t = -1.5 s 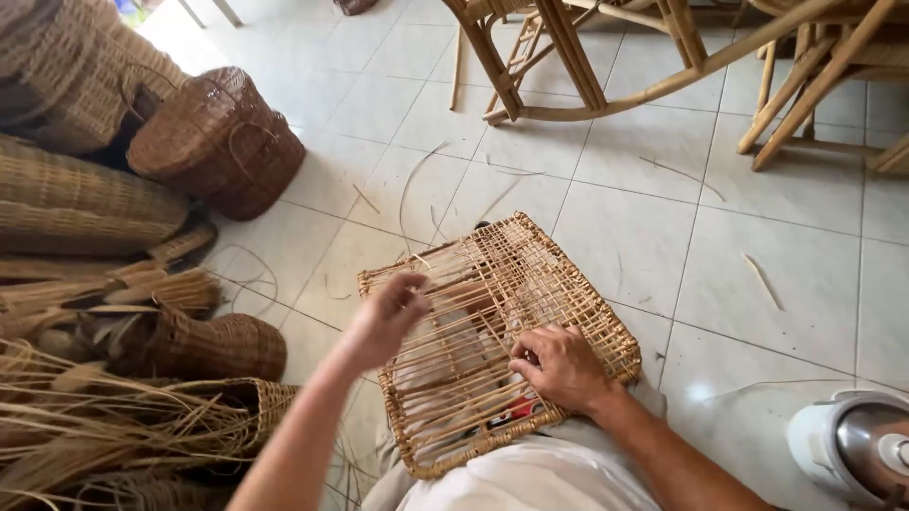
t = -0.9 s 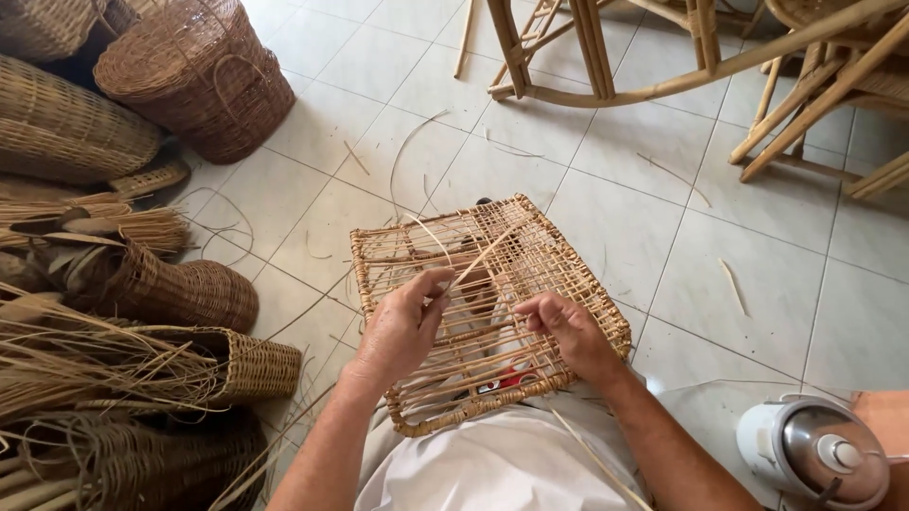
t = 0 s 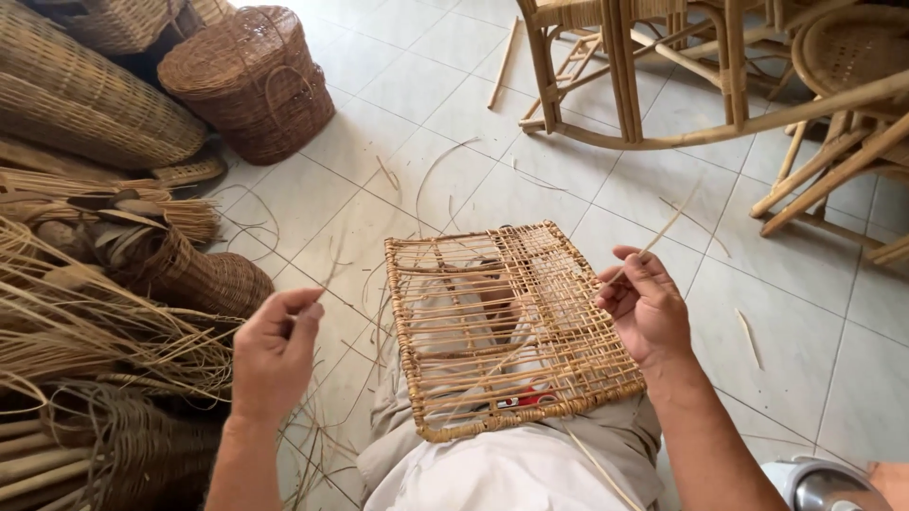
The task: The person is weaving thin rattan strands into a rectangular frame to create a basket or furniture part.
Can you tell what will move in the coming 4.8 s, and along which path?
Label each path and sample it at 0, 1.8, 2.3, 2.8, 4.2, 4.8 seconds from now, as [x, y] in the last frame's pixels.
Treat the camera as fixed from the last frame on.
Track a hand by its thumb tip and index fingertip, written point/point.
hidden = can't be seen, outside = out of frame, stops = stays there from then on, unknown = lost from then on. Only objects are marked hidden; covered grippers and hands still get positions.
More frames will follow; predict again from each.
thin rattan strand: [632, 260] [671, 255] [479, 261] [500, 346] [487, 336] [450, 363]
right hand: [629, 259]/[618, 252] [638, 262]/[628, 236] [548, 273]/[536, 248] [594, 259]/[552, 270] [544, 294]/[519, 307] [483, 331]/[459, 302]

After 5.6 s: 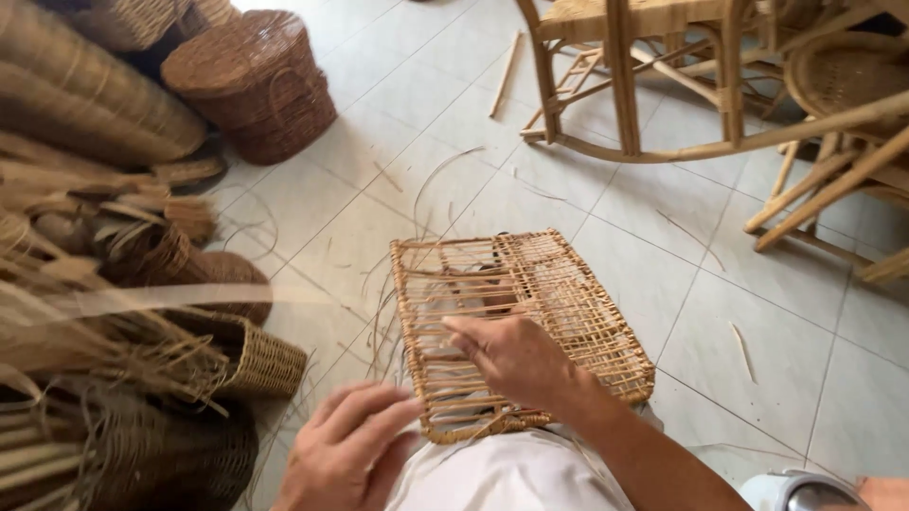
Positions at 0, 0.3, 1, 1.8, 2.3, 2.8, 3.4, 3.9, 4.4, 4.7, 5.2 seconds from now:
thin rattan strand: [412, 318] [436, 373] [434, 384] [421, 375] [444, 378] [464, 386] [464, 388] [460, 384] [467, 386] stops
left hand: [410, 438]/[418, 399] [410, 381]/[423, 360] [380, 396]/[386, 385] [340, 390]/[339, 389] [407, 386]/[402, 383] [448, 385]/[442, 390] [453, 394]/[448, 392] [442, 388]/[441, 387] [454, 385]/[451, 388] [465, 398]/[458, 394] [465, 401]/[456, 399]
right hand: [454, 338]/[448, 318] [464, 379]/[445, 369] [503, 386]/[488, 391] [521, 381]/[512, 386] [488, 381]/[477, 368] [482, 393]/[469, 396] [481, 393]/[468, 401] [481, 386]/[473, 400] [485, 387]/[477, 394] [485, 396]/[477, 399] [476, 401]/[476, 411]

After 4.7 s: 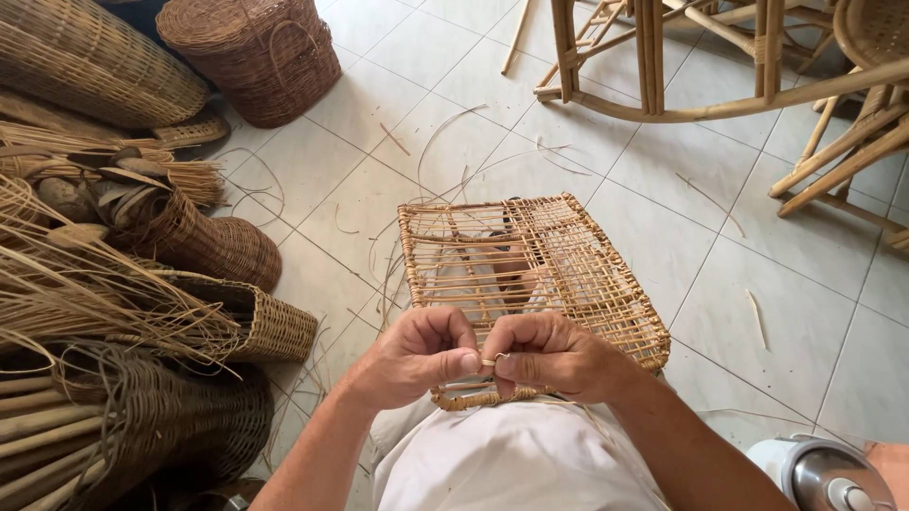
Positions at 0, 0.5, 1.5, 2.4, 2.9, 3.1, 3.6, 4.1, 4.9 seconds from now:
thin rattan strand: [487, 362] [486, 359] [478, 339] [463, 324] [463, 320] [463, 331] [481, 347] [476, 346] [474, 337]
left hand: [480, 365]/[472, 360] [480, 368]/[470, 365] [468, 350]/[466, 359] [459, 350]/[469, 339] [469, 357]/[469, 346] [461, 341]/[458, 341] [485, 338]/[466, 341] [444, 313]/[443, 322] [472, 326]/[464, 328]
right hand: [501, 364]/[492, 366] [492, 369]/[491, 379] [495, 346]/[486, 342] [485, 356]/[483, 350] [477, 367]/[472, 366] [476, 364]/[467, 360] [496, 359]/[470, 348] [503, 361]/[480, 353] [485, 346]/[481, 355]

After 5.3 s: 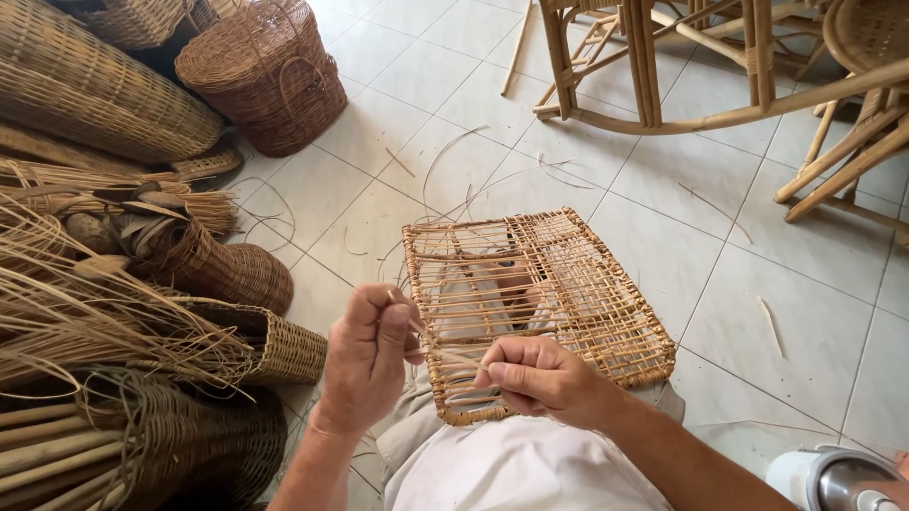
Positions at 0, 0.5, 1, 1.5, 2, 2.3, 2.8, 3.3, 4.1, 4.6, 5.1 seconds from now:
thin rattan strand: [462, 359] [474, 339] [451, 367] [451, 368] [454, 343] [450, 360] [450, 369] [452, 358] [448, 377] [452, 379] [482, 381]
left hand: [404, 311]/[408, 311] [478, 343]/[467, 327] [429, 345]/[427, 348] [393, 328]/[386, 332] [464, 353]/[455, 358] [442, 340]/[432, 355] [360, 313]/[358, 322] [465, 352]/[451, 356] [414, 352]/[411, 355] [434, 364]/[435, 369] [285, 338]/[290, 343]
right hand: [498, 374]/[488, 386] [465, 372]/[463, 390] [477, 377]/[477, 395] [500, 374]/[504, 393] [465, 372]/[457, 386] [469, 377]/[454, 388] [506, 385]/[496, 400] [469, 384]/[462, 383] [475, 399]/[474, 402] [475, 391]/[476, 397] [524, 396]/[523, 404]

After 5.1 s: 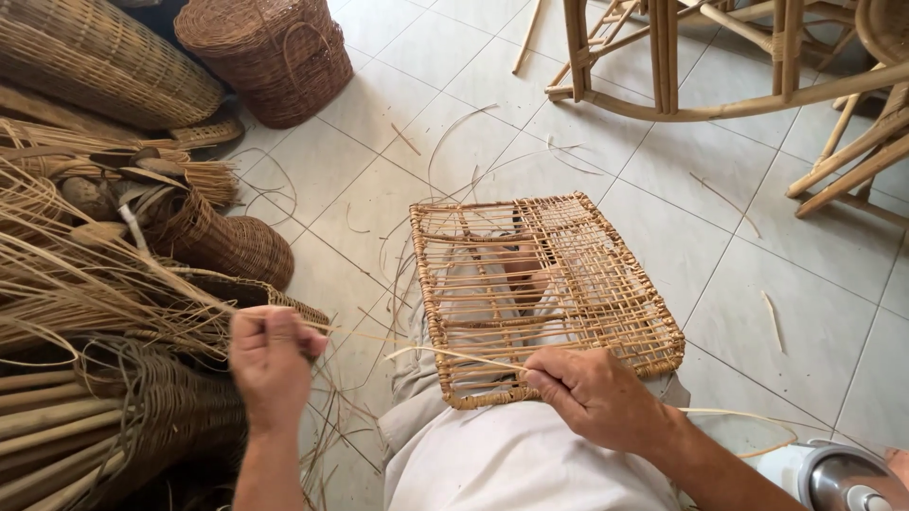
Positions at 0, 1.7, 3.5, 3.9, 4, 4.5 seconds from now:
thin rattan strand: [490, 362] [744, 358] [501, 171] [525, 253] [538, 286] [514, 337]
left hand: [290, 310]/[295, 315] [84, 270]/[80, 290] unknown
right hand: [532, 379]/[530, 386] [843, 222]/[836, 231] [754, 262]/[740, 281] [663, 288]/[641, 303] [599, 305]/[591, 320] [570, 334]/[561, 344]

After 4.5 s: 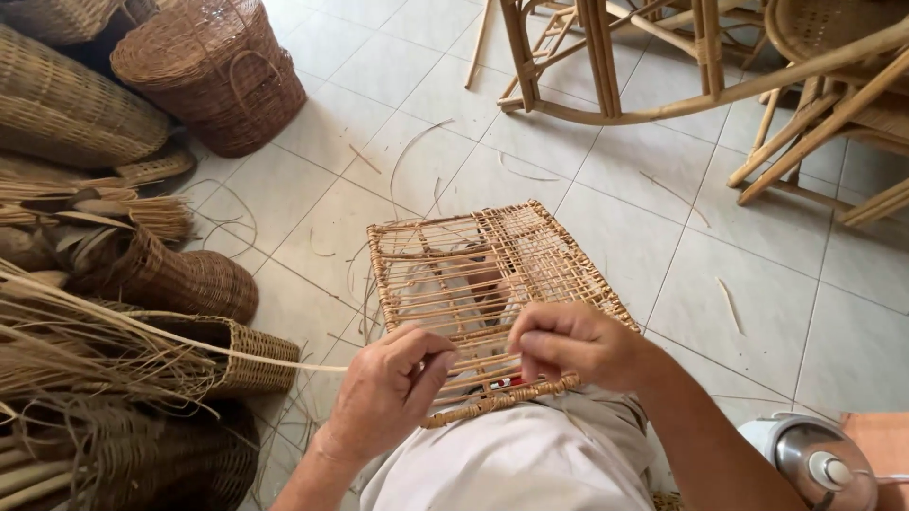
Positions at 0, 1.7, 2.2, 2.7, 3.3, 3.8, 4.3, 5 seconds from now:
thin rattan strand: [469, 362] hidden [565, 279] [499, 297] [482, 322] [492, 368] stops
left hand: [452, 362]/[450, 364] [236, 321]/[235, 315] [413, 325]/[417, 326] [439, 304]/[426, 340] [413, 339]/[418, 325] [474, 383]/[479, 359] [479, 390]/[487, 387] [484, 405]/[493, 402]

